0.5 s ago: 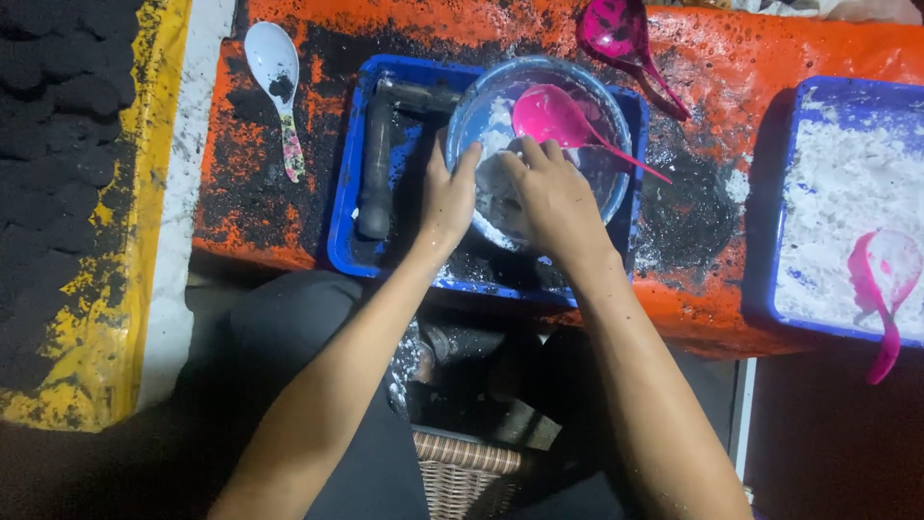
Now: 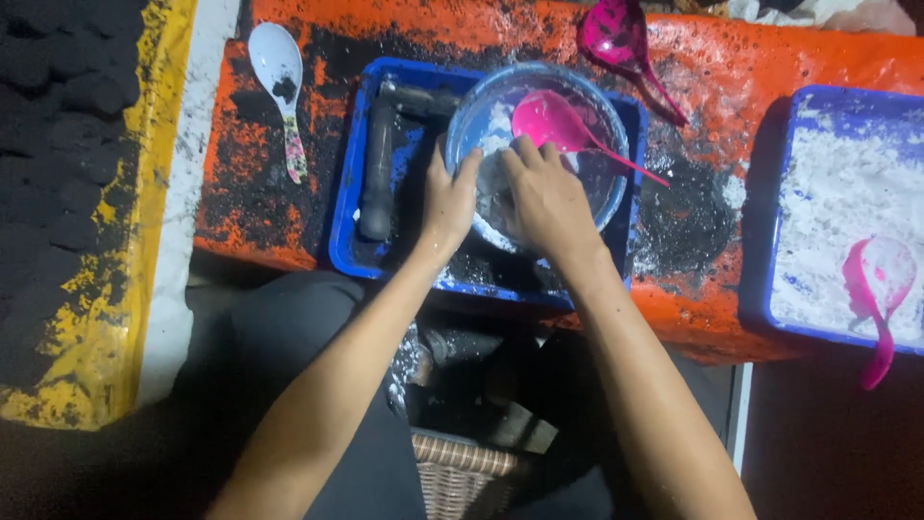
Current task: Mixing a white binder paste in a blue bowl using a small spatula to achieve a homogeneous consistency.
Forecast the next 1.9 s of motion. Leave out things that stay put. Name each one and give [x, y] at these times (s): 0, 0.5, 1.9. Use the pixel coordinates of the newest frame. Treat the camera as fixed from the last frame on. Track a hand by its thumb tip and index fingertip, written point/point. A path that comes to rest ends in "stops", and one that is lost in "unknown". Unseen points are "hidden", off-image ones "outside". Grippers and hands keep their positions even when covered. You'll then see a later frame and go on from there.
right hand: [508, 201]/[505, 162] [506, 191]/[510, 172] [567, 130]/[579, 132]

